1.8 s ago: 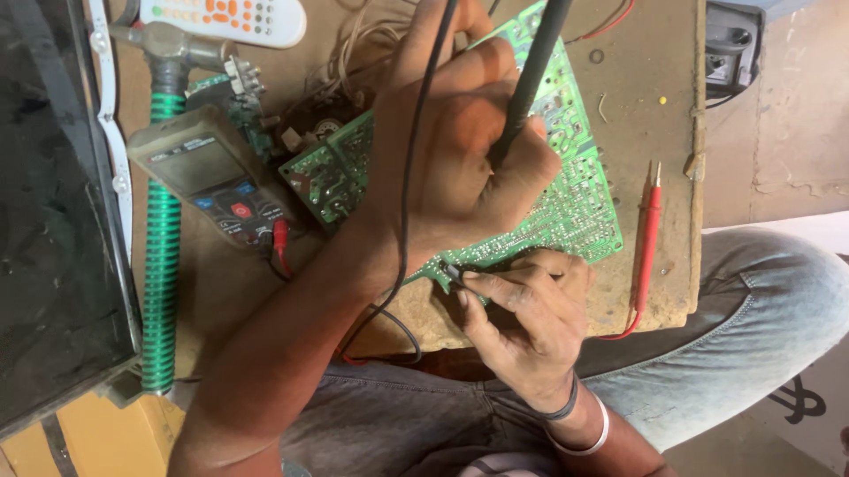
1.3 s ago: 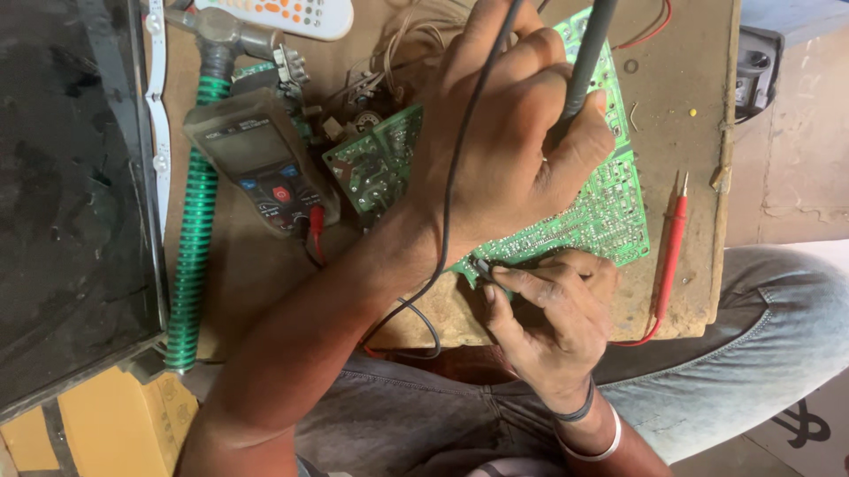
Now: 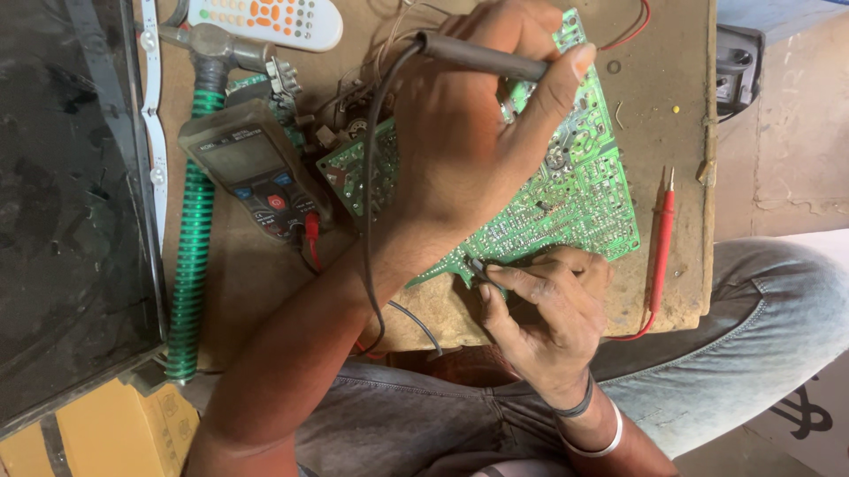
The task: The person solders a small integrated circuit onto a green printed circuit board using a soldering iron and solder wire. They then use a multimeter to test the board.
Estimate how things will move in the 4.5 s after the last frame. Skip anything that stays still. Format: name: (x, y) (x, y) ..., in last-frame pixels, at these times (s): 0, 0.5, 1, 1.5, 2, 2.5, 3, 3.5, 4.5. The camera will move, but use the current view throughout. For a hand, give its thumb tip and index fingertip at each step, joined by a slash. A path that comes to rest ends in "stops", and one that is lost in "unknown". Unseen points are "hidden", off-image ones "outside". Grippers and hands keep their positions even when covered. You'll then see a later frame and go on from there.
black multimeter probe: (494, 61) (488, 55) (491, 54) (492, 64) (474, 56) (407, 58) (420, 73) (460, 14) (539, 6)
small black integrated circuit chip: (478, 268) (479, 267) (478, 266) (477, 269) (480, 274) (476, 277) (480, 274) (483, 268) (639, 298)
left hand: (588, 58)/(550, 65) (581, 49)/(553, 53) (580, 44)/(553, 52) (582, 47)/(551, 53) (564, 28)/(538, 36) (504, 8)/outside (483, 30)/outside (579, 35)/(575, 13) (636, 33)/(613, 29)
right hand: (482, 285)/(496, 270) (483, 283)/(495, 268) (484, 282)/(497, 268) (485, 286)/(498, 271) (490, 289)/(503, 276) (486, 290)/(498, 277) (488, 291)/(501, 276) (492, 287)/(505, 275) (647, 309)/(656, 281)

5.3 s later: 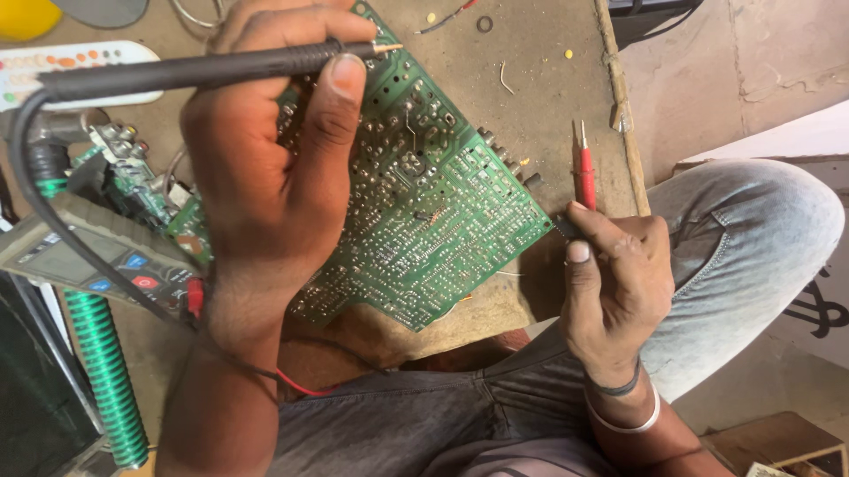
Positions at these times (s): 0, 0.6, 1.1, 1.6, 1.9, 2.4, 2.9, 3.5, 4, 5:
black multimeter probe: (215, 69) (219, 74) (214, 75) (201, 71) (205, 70) (198, 67) (197, 75) (203, 69) (199, 76) (235, 73)
small black integrated circuit chip: (566, 227) (565, 235) (564, 235) (558, 232) (549, 233) (555, 230) (545, 237) (551, 235) (551, 235) (546, 279)
left hand: (346, 71)/(357, 53) (343, 90)/(360, 60) (350, 77)/(358, 73) (338, 91)/(343, 96) (337, 90)/(342, 98) (339, 83)/(332, 114) (334, 91)/(334, 114) (334, 101)/(337, 114) (336, 98)/(343, 107) (356, 73)/(363, 56)
right hand: (573, 237)/(581, 211) (565, 239)/(581, 222) (561, 238)/(579, 232) (554, 237)/(578, 231) (550, 239)/(570, 236) (553, 236)/(572, 231) (549, 240)/(565, 236) (553, 240)/(570, 236) (553, 242)/(566, 238) (567, 273)/(561, 248)

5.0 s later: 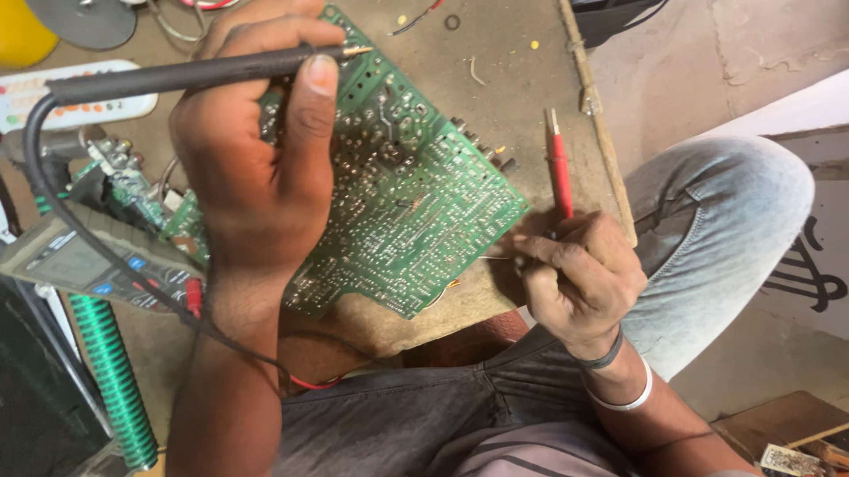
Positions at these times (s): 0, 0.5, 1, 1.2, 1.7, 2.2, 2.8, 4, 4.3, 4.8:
black multimeter probe: (206, 73) (193, 72) (181, 78) (194, 81) (226, 88) (255, 94) hidden hidden hidden hidden
small black integrated circuit chip: (525, 261) (580, 263) (540, 218) (539, 219) (536, 225) (524, 233) (523, 230) (529, 223) (524, 226) (521, 227)
left hand: (315, 66)/(324, 53) (306, 77)/(323, 62) (314, 98)/(311, 118) (315, 101)/(306, 127) (309, 111)/(308, 122) (309, 112)/(312, 120) (297, 122)/(308, 104) (301, 122)/(305, 126) stops
right hand: (546, 254)/(537, 229) (582, 278)/(596, 236) (541, 230)/(556, 205) (542, 226)/(558, 214) (538, 232)/(550, 223) (533, 243)/(546, 233) (521, 237)/(539, 227) (531, 230)/(545, 219) (528, 237)/(539, 221) (528, 236)/(537, 223)

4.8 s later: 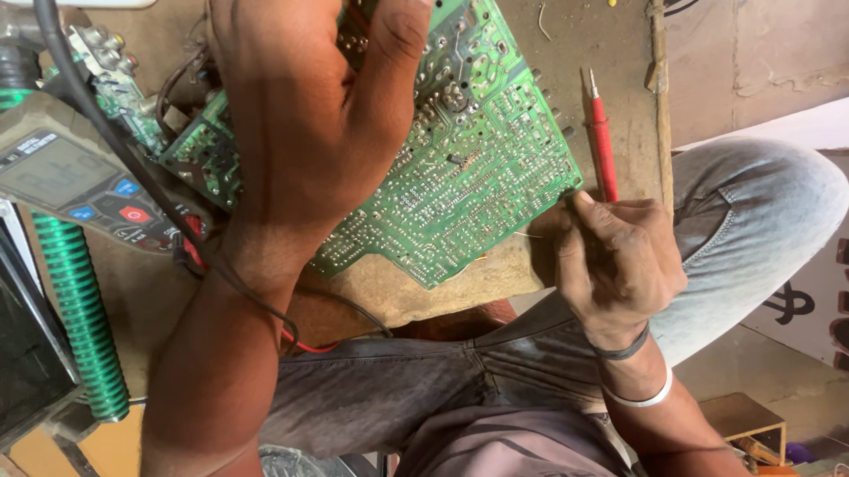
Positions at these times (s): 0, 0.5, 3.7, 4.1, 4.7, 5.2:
small black integrated circuit chip: (569, 200) (579, 194) (459, 290) (472, 315) (508, 231) (501, 232)
left hand: (394, 24)/(380, 24) (395, 39)/(375, 43) unknown
right hand: (573, 212)/(590, 198) (580, 208)/(596, 193) (461, 289)/(475, 278) (475, 316)/(485, 304) (509, 231)/(526, 221) (500, 230)/(521, 223)

